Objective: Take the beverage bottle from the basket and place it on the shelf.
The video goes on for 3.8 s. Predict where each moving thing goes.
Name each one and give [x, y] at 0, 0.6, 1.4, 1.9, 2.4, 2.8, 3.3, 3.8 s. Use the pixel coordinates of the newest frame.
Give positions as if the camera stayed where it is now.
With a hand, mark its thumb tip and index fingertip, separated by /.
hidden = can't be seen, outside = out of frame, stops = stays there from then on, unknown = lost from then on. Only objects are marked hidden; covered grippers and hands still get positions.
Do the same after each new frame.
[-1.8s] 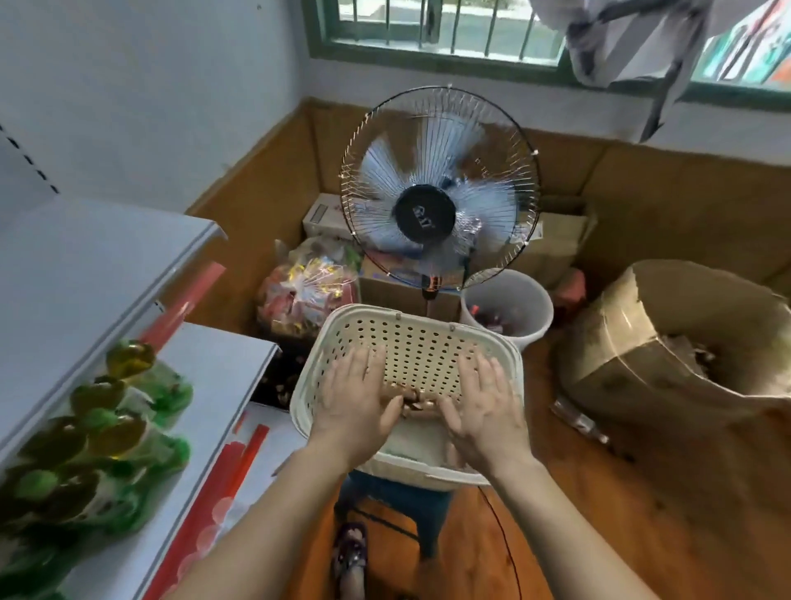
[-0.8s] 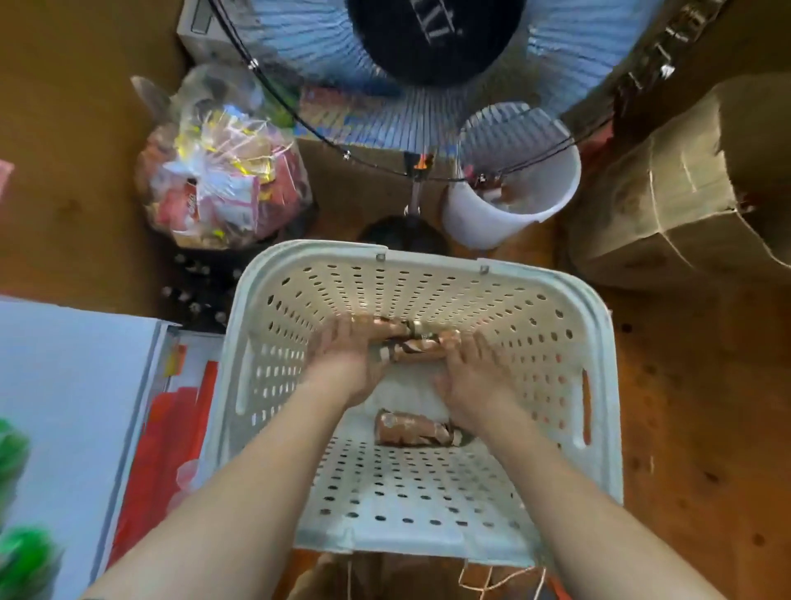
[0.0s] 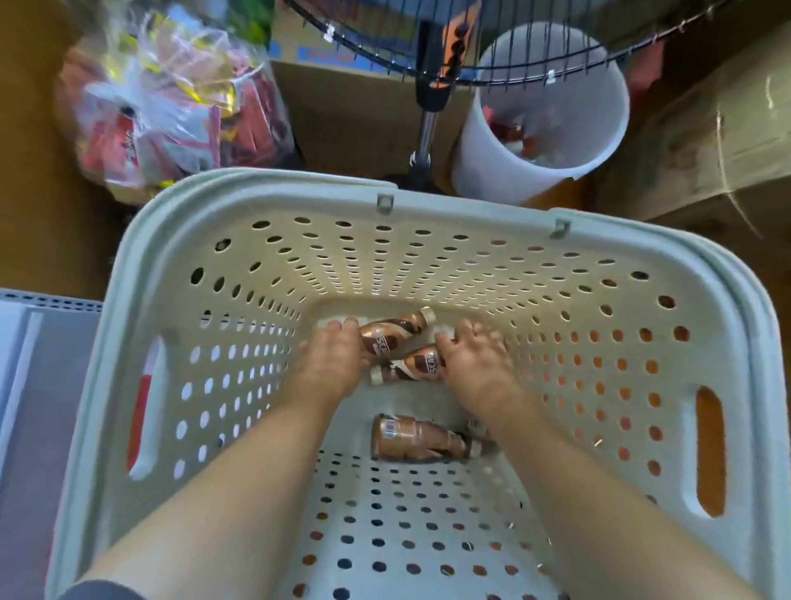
brown Nescafe coffee bottle: [384, 335] [344, 353] [359, 355] [366, 363] [357, 394] hidden hidden hidden
brown Nescafe coffee bottle: [420, 364] [418, 346] [399, 354] [424, 361] [569, 446] hidden hidden hidden
left hand: [366, 363]/[350, 336] [361, 386]/[343, 377] [375, 390]/[353, 357] [390, 420]/[352, 356] [435, 554]/[324, 321] unknown
right hand: [449, 363]/[442, 334] [426, 363]/[446, 343] [393, 394]/[404, 353] [414, 419]/[430, 345] [520, 582]/[674, 369] unknown

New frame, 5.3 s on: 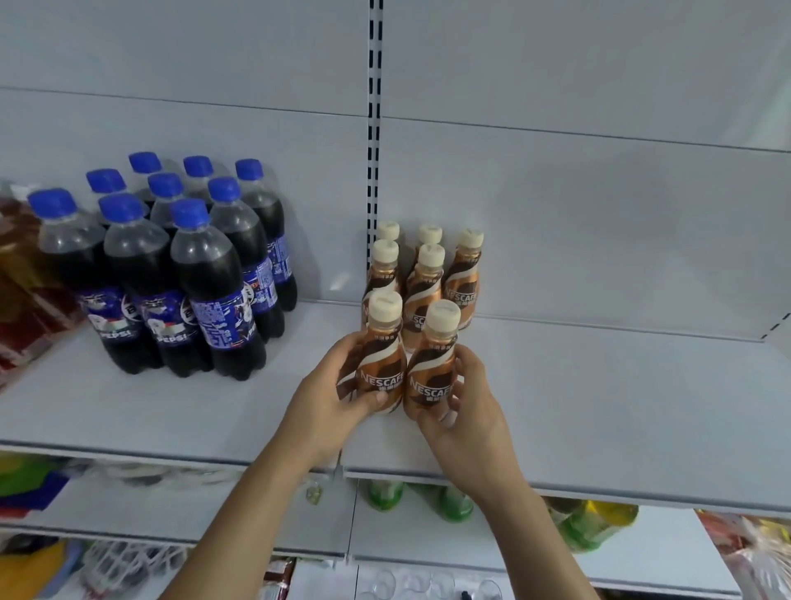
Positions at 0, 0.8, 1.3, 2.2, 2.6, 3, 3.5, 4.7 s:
brown Nescafe coffee bottle: [381, 358] [374, 335] [377, 324] [375, 326] [375, 326] [375, 326] hidden hidden
brown Nescafe coffee bottle: [433, 365] [423, 343] [423, 332] [420, 331] [420, 331] [420, 331] hidden hidden
left hand: [382, 396]/[375, 338] [388, 378]/[364, 333] [388, 368]/[368, 324] [378, 375]/[339, 328] [391, 412]/[362, 354] [512, 533]/[492, 440] outside outside
right hand: [413, 401]/[447, 347] [403, 383]/[444, 334] [406, 372]/[446, 322] [425, 383]/[463, 344] [446, 419]/[493, 372] [552, 574]/[625, 517] outside outside

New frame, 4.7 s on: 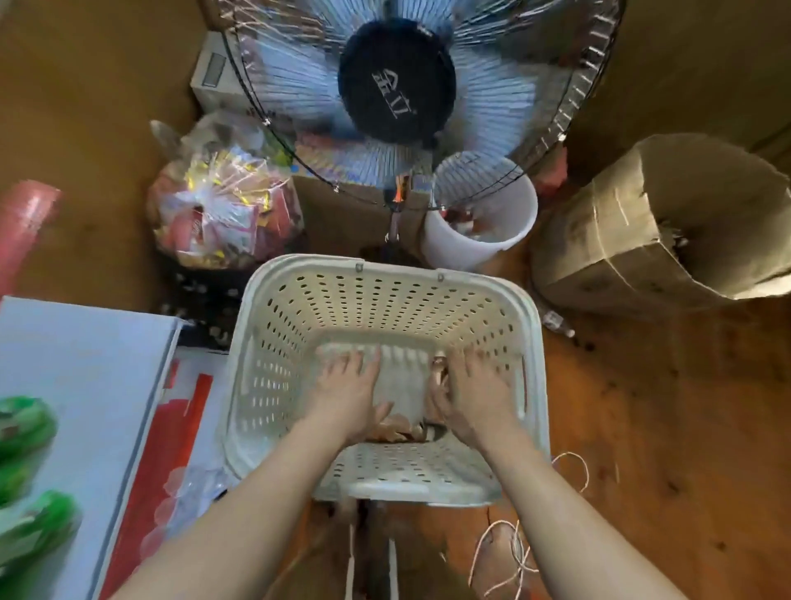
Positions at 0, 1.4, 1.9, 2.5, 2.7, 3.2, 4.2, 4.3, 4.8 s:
brown Nescafe coffee bottle: [393, 430] [359, 432] [355, 427] [375, 394] [372, 390] [366, 368] [174, 376] [66, 428] hidden
brown Nescafe coffee bottle: [438, 386] [423, 390] [412, 391] [399, 388] [397, 386] [402, 365] [304, 329] [236, 353] hidden
left hand: [393, 400]/[374, 346] [331, 423]/[333, 422] [344, 433]/[336, 424] [376, 399]/[370, 391] [383, 403]/[372, 393] [373, 390]/[362, 353] [250, 421]/[159, 308] [172, 461]/[60, 340] unknown
right hand: [435, 385]/[452, 357] [414, 392]/[433, 375] [404, 396]/[419, 380] [391, 397]/[404, 376] [393, 395]/[404, 370] [400, 375]/[410, 346] [317, 386]/[307, 252] [266, 407]/[232, 260] unknown

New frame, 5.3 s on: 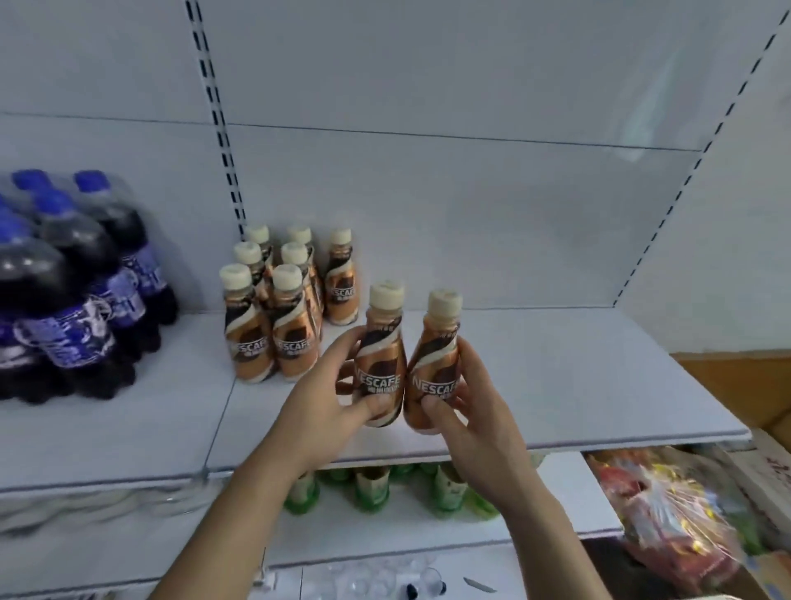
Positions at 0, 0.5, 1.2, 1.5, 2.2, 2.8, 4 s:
brown Nescafe coffee bottle: [381, 358] [365, 346] [361, 345] [357, 329] [334, 297] [330, 284] hidden
brown Nescafe coffee bottle: [434, 365] [412, 348] [408, 348] [403, 349] [362, 326] [331, 324] [341, 331]
left hand: [389, 397]/[378, 327] [375, 380]/[362, 320] [375, 312]/[363, 303] [359, 285]/[353, 287] [345, 268]/[325, 261] [341, 259]/[328, 259] [360, 270]/[358, 237]
right hand: [434, 401]/[448, 338] [407, 384]/[421, 330] [417, 327]/[413, 288] [411, 324]/[409, 287] [368, 305]/[368, 274] [340, 303]/[336, 267] [331, 377]/[359, 297]

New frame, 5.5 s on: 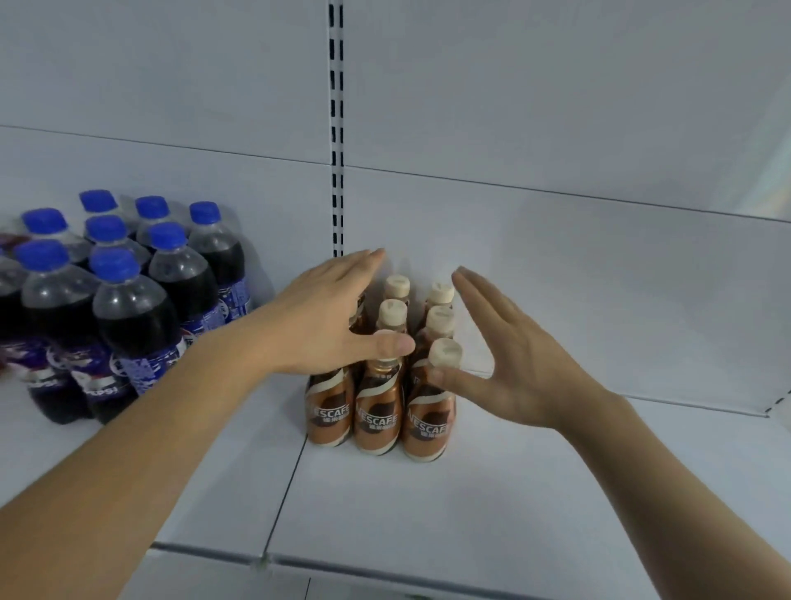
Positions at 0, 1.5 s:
left hand: [414, 344]/[384, 251] [350, 405]/[346, 298]
right hand: [430, 373]/[457, 274] [317, 375]/[345, 282]

